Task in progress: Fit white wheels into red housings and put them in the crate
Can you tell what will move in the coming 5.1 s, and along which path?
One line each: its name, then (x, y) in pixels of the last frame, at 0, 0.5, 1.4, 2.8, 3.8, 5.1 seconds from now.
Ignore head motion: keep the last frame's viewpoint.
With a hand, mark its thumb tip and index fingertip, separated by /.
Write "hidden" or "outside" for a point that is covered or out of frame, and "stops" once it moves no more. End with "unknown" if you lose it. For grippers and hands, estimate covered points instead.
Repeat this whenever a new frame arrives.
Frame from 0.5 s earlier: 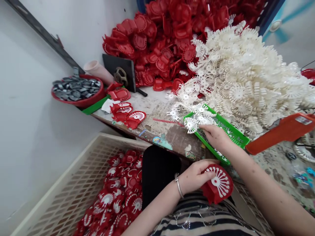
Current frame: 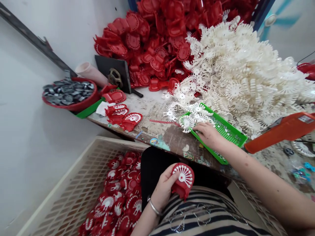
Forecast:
red plastic housing: (182, 180) (170, 181) (170, 177) (168, 179) (164, 174) (177, 171)
white spoked wheel: hidden hidden hidden hidden (168, 135) (176, 167)
left hand: (180, 172)/(182, 166) (169, 173)/(169, 167) (168, 172)/(169, 167) (166, 174)/(167, 167) (158, 167)/(162, 162) (167, 161)/(172, 157)
right hand: (198, 132)/(192, 132) (211, 138)/(206, 140) (213, 134)/(208, 129) (166, 118)/(169, 114) (175, 135)/(170, 132) (179, 177)/(174, 159)

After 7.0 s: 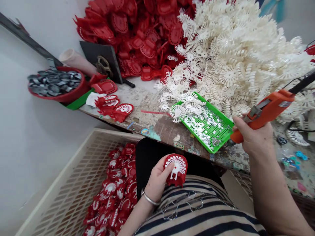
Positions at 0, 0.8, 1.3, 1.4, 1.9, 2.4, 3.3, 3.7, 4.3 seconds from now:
red plastic housing: (175, 169) (174, 168) (174, 165) (174, 165) (175, 165) (174, 165) (177, 159) (182, 161) (178, 164)
white spoked wheel: (176, 166) (174, 165) (174, 163) (174, 162) (175, 162) (175, 162) (177, 156) (181, 156) (178, 160)
orange electric screwdriver: (262, 113) (233, 84) (224, 84) (225, 83) (227, 85) (230, 85) (223, 103) (190, 127) (170, 138)
left hand: (175, 163)/(175, 156) (173, 161)/(172, 156) (173, 159)/(173, 154) (173, 158)/(173, 154) (174, 158)/(173, 154) (173, 158)/(173, 154) (176, 152)/(176, 148) (180, 152)/(182, 149) (177, 155)/(180, 152)
right hand: (232, 116)/(243, 117) (209, 95)/(216, 95) (204, 94)/(211, 94) (204, 94)/(211, 94) (205, 96)/(211, 95) (209, 95)/(215, 94) (217, 91)/(224, 89) (173, 127)/(184, 120) (164, 132)/(173, 125)

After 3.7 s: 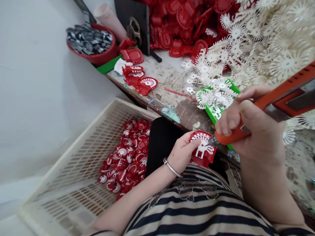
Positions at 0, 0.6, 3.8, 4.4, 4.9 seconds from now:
left hand: (204, 139)/(205, 137) (201, 141)/(202, 139) (164, 149)/(156, 139) (162, 148)/(157, 140) (160, 148)/(157, 139)
right hand: (232, 105)/(247, 101) (214, 110)/(228, 104) (273, 136)/(277, 131) (305, 116)/outside (200, 107)/(200, 104)

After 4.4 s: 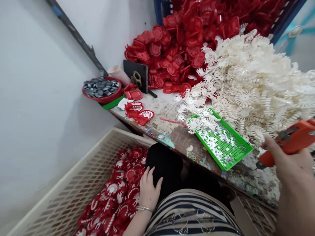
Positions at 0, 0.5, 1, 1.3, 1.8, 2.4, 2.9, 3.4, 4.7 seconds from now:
orange electric screwdriver: (289, 142) hidden hidden hidden (266, 151) stops
red plastic housing: (144, 117) (144, 117) (145, 117) (148, 118) (165, 174) (177, 184) (170, 183) (169, 182) (174, 167)
left hand: (159, 176)/(154, 168) (158, 177)/(154, 167) (156, 178)/(153, 168) (156, 178)/(153, 168) (157, 163)/(163, 157) (175, 173)/(178, 170) (167, 175)/(171, 169) (165, 174)/(168, 169) (162, 160)/(167, 157)
right hand: (264, 134)/(276, 134) (186, 136)/(187, 133) (137, 124)/(148, 110) (143, 124)/(151, 112) (168, 185)/(165, 157) (202, 135)/(200, 135) (175, 121)/(178, 117) unknown

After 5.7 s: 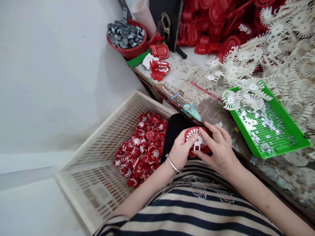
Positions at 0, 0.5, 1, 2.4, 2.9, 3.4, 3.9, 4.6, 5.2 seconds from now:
red plastic housing: (198, 142) (198, 144) (204, 146) (206, 147) (206, 147) (208, 147) (226, 145) (226, 152) (225, 151)
white spoked wheel: (197, 139) (198, 140) (204, 142) (206, 144) (207, 144) (209, 144) (226, 140) (227, 148) (225, 147)
left hand: (198, 135)/(198, 130) (198, 136)/(197, 132) (207, 138)/(203, 134) (211, 141)/(204, 137) (212, 140)/(205, 138) (212, 140)/(207, 137) (231, 135)/(225, 132) (232, 141)/(228, 141) (230, 142)/(227, 142)
right hand: (196, 148)/(198, 129) (223, 157)/(232, 127) outside (301, 92)/(307, 99) (300, 92)/(306, 100) outside outside (286, 114)/(294, 118) (275, 115)/(285, 117)

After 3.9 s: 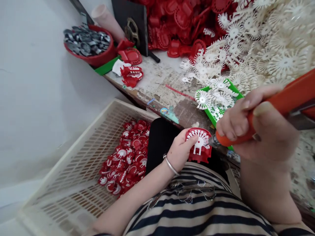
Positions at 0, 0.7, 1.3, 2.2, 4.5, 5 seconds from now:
orange electric screwdriver: (273, 110) (245, 116) (243, 117) (231, 122) hidden hidden
red plastic housing: (199, 145) (198, 152) (197, 152) (197, 153) hidden hidden
white spoked wheel: (199, 140) (198, 148) (197, 148) (197, 149) hidden hidden
left hand: (201, 135)/(199, 132) (201, 141)/(200, 141) (200, 142)/(200, 142) (199, 142)/(199, 142) (152, 156)/(152, 152) (168, 146)/(169, 146)
right hand: (250, 102)/(253, 109) (210, 116)/(227, 117) (212, 116)/(224, 116) (202, 117)/(222, 118) unknown

